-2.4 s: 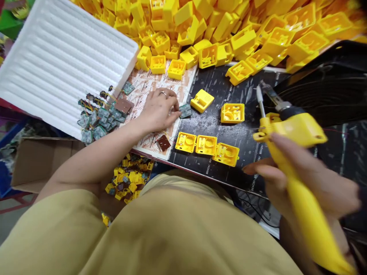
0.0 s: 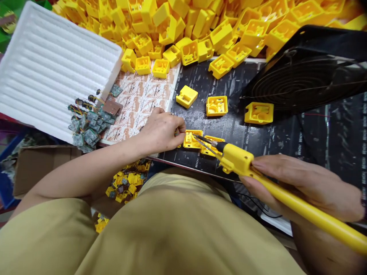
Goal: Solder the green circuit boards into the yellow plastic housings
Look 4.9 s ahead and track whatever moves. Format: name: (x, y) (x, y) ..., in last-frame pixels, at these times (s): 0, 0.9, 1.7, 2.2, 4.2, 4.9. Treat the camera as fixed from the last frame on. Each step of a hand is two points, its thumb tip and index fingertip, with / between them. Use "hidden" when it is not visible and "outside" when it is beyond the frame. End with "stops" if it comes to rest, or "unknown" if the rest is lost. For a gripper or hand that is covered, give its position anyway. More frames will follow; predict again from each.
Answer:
yellow soldering gun: (236, 160) (233, 156) (235, 156) (249, 144) (223, 155) (253, 132)
right hand: (242, 173)/(249, 168) (242, 173)/(244, 171) (244, 171)/(243, 170) (260, 178)/(290, 141) (228, 174)/(236, 172) unknown

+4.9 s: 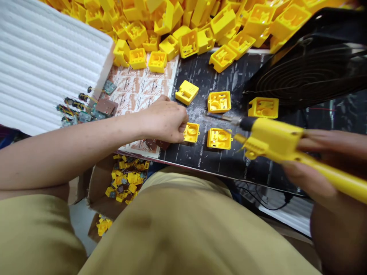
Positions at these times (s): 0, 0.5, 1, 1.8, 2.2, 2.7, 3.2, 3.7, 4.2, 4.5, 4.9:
yellow soldering gun: (263, 131) (286, 112) (262, 118) (248, 120) (245, 123) (236, 115) (207, 110) (203, 112) (225, 124) (253, 128) (229, 119)
yellow plastic housing: (220, 138) (220, 138) (220, 142) (213, 143) (206, 145) (203, 144) (195, 143) (202, 147) (208, 150) (212, 148) (212, 148)
yellow plastic housing: (187, 92) (187, 92) (187, 92) (173, 155) (181, 128) (186, 143) stops
green circuit board: (109, 87) (109, 87) (109, 87) (109, 87) (109, 87) (102, 82) (94, 76) (85, 65) (153, 137) (163, 138) hidden
left hand: (180, 134)/(175, 134) (184, 133)/(187, 118) unknown

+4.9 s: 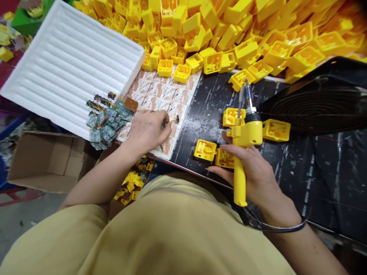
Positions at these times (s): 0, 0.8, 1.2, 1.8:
yellow soldering gun: (247, 134) (258, 140) (252, 159) (245, 181)
left hand: (168, 124)/(165, 124) (179, 133)/(181, 134) (188, 144)/(188, 145) (190, 145)/(188, 146)
right hand: (211, 167)/(220, 149) (221, 160)/(227, 156) unknown

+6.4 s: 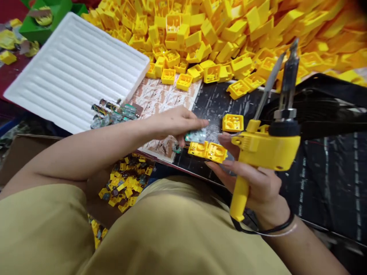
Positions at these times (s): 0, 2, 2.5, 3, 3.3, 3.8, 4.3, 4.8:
yellow soldering gun: hidden (301, 129) (288, 154) (277, 175) (271, 186) (266, 183) (262, 180) (257, 178)
yellow plastic housing: hidden (229, 154) (218, 152) stops
left hand: (221, 123)/(194, 138) (223, 152)/(224, 155) (207, 150)/(203, 151) (207, 150)/(202, 152) (208, 149)/(202, 152) (213, 145)/(205, 147) (212, 141)/(206, 144) (213, 142)/(205, 143)

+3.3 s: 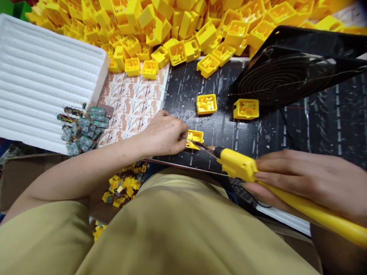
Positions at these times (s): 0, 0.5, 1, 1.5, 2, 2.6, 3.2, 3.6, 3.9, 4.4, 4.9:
yellow soldering gun: (238, 165) (234, 163) (230, 161) (226, 160) (274, 131) (241, 130) (243, 120) (248, 117) (239, 119) (220, 124) (197, 120)
yellow plastic housing: (206, 104) (206, 104) (206, 104) (206, 104) (206, 104) (206, 104) (206, 104) (176, 138) (169, 141) (177, 140) (177, 140)
yellow plastic housing: (246, 109) (246, 109) (246, 109) (246, 109) (246, 109) (221, 133) (217, 134) (219, 135) (213, 137) (194, 144) (194, 144)
brown-backed circuit board: (107, 112) (107, 112) (107, 112) (107, 112) (107, 112) (107, 112) (107, 112) (107, 112) (107, 112) (94, 96) (79, 77)
left hand: (183, 139)/(178, 142) (186, 133)/(181, 137) (185, 130)/(181, 133) (186, 131)/(181, 133) (186, 131)/(181, 133) (184, 147)/(190, 128) unknown

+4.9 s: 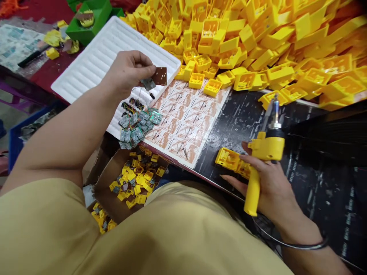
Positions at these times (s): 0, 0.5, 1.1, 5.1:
yellow soldering gun: (267, 148) (271, 145) (254, 132) hidden
brown-backed circuit board: (159, 76) (208, 138) (214, 139) hidden
left hand: (160, 63)/(153, 69) (210, 137)/(212, 139) (219, 143)/(210, 133) (222, 148)/(220, 149)
right hand: (225, 173)/(238, 154) (235, 168)/(241, 155) (211, 157)/(225, 143) unknown

